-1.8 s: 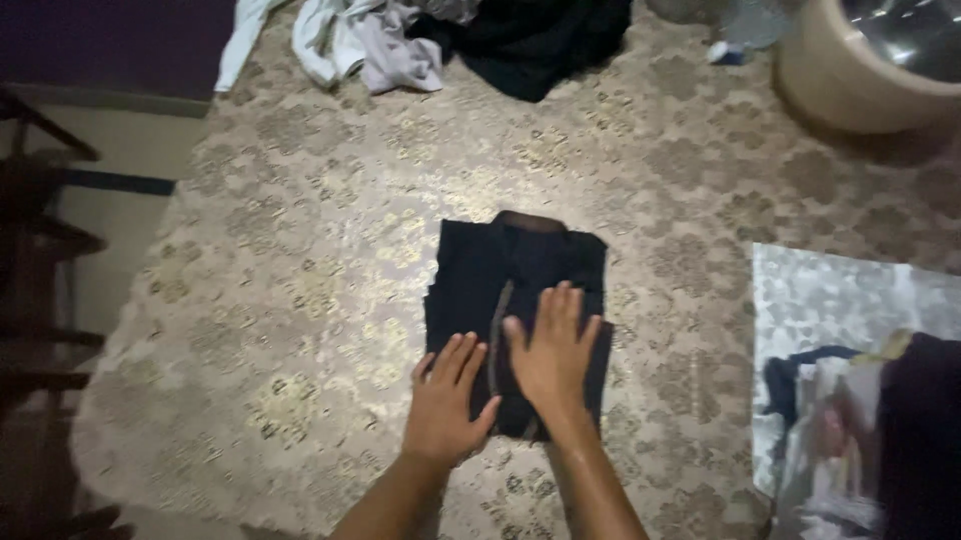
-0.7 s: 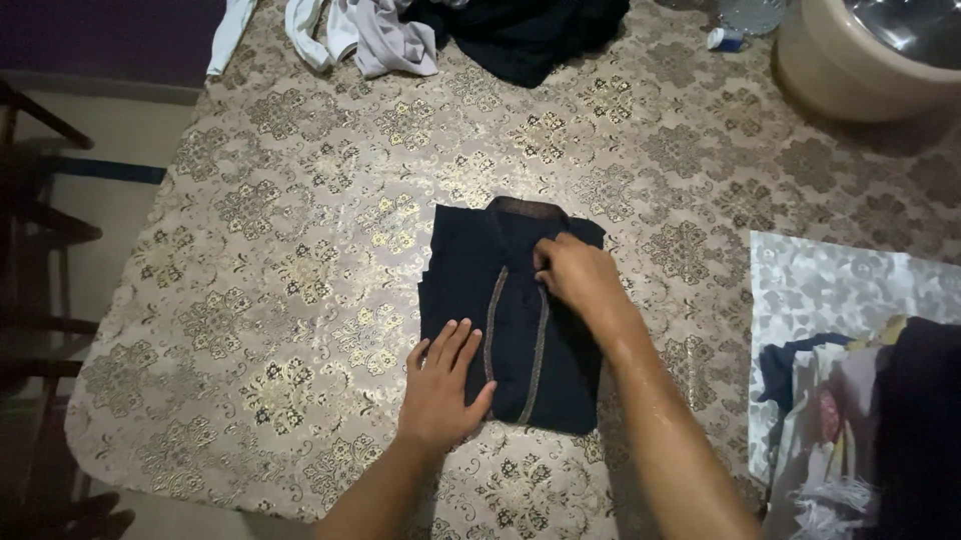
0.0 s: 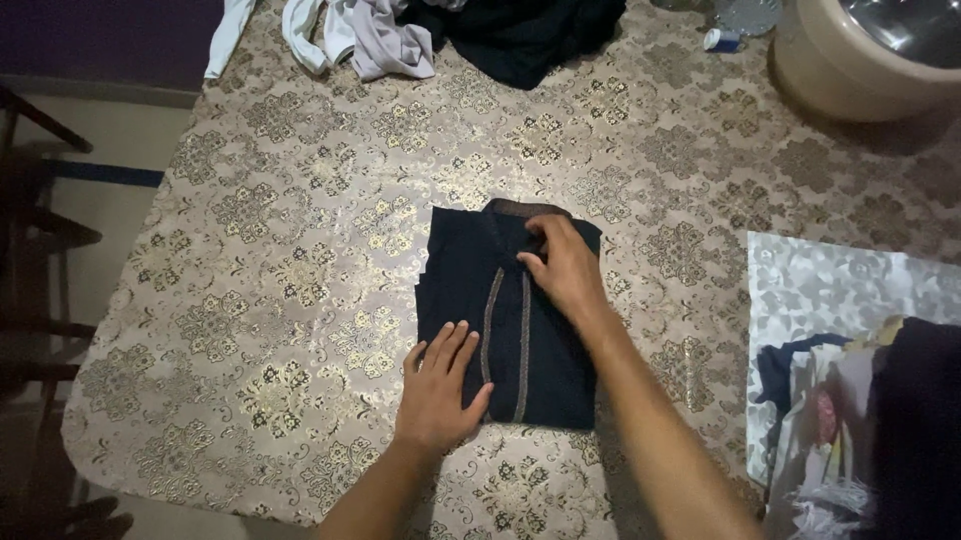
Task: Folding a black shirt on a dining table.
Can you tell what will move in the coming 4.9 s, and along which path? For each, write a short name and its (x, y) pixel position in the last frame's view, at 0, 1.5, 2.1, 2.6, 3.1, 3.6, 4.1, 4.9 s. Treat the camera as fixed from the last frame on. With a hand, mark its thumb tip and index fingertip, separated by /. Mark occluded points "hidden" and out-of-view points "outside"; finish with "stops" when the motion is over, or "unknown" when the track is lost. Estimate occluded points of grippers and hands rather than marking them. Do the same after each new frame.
left hand: (487, 387)/(472, 333) (486, 398)/(465, 333) (480, 408)/(480, 343) (473, 307)/(469, 256) (470, 300)/(457, 249) (456, 305)/(430, 253) (460, 309)/(438, 260) (451, 310)/(432, 256)
right hand: (519, 264)/(529, 237) (482, 328)/(472, 295) (489, 322)/(483, 287) (489, 322)/(486, 285) (489, 322)/(486, 290) (489, 320)/(485, 291) (478, 317)/(480, 296) (451, 296)/(442, 271)

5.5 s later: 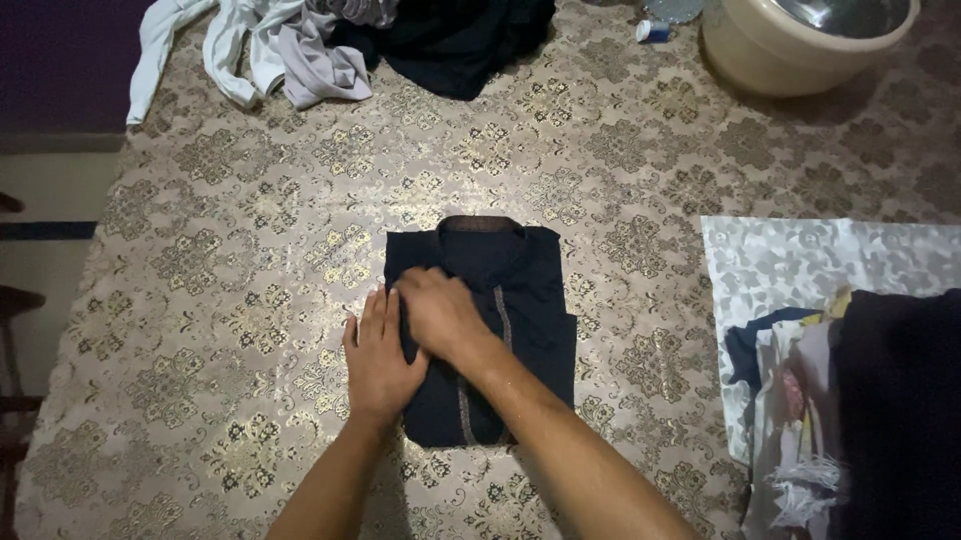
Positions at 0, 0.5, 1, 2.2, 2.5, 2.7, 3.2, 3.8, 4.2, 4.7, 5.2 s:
right hand: (415, 300)/(405, 285) (403, 314)/(388, 299) (397, 309)/(388, 296) (408, 324)/(388, 300) (411, 306)/(405, 281) (409, 283)/(405, 253) (399, 284)/(396, 266) (392, 299)/(399, 297) (400, 296)/(403, 291) (400, 303)/(405, 293) (394, 295)/(401, 280)

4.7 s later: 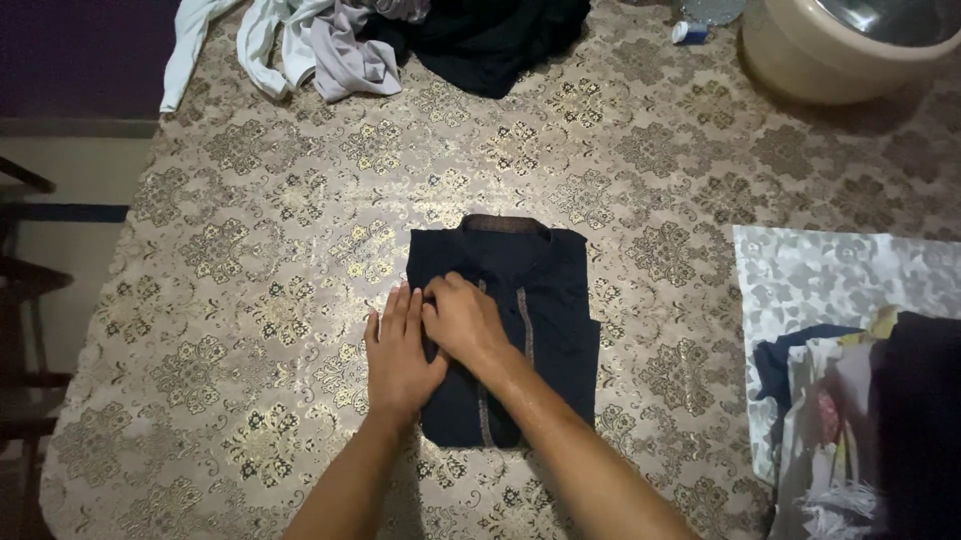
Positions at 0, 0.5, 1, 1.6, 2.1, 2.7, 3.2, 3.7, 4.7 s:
right hand: (425, 304)/(430, 295) (420, 297)/(427, 282) (426, 283)/(430, 265) (420, 299)/(428, 286) (429, 296)/(435, 276) (433, 292)/(445, 265) (426, 308)/(432, 281) (432, 305)/(433, 294) (437, 303)/(435, 294)

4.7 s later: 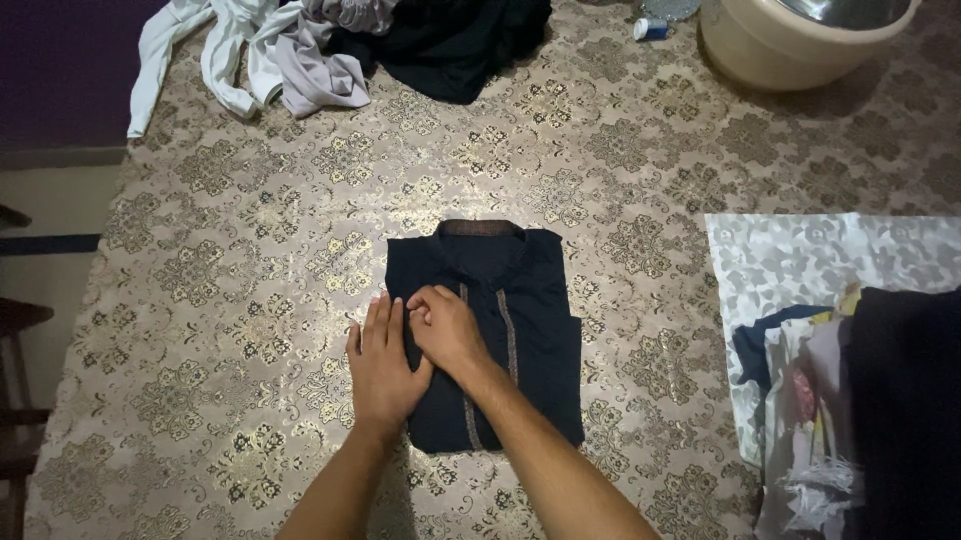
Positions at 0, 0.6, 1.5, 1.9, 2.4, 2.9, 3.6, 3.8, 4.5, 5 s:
black shirt with brown trim: (483, 336) (483, 336) (483, 336) (483, 336) (483, 336) (483, 336) (489, 335) (487, 338) (787, 410) outside
left hand: (426, 351)/(395, 299) (426, 351)/(395, 299) (428, 349)/(396, 300) (428, 349)/(397, 299) (427, 351)/(397, 299) (429, 346)/(396, 298) (431, 312)/(386, 275) (447, 295)/(402, 274) (754, 424)/(727, 361) outside
right hand: (415, 314)/(413, 305) (415, 313)/(413, 305) (416, 314)/(413, 305) (416, 314)/(413, 305) (417, 313)/(415, 305) (431, 303)/(432, 277) (526, 276)/(544, 267) (531, 281)/(546, 263) outside outside

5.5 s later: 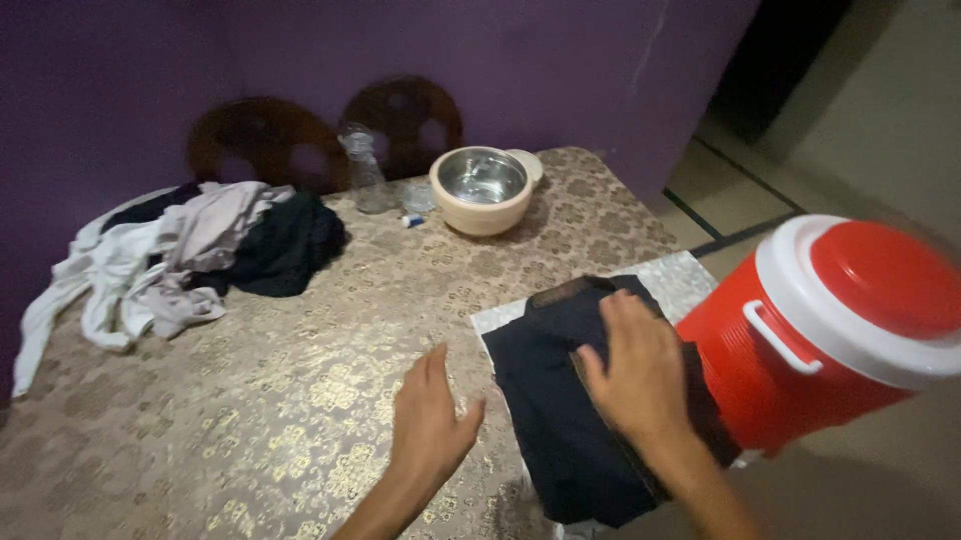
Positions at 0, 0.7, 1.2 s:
left hand: (481, 398)/(439, 342) (256, 401)/(169, 340) (188, 343)/(82, 280)
right hand: (585, 351)/(615, 298) (335, 366)/(353, 300) (237, 309)/(255, 233)

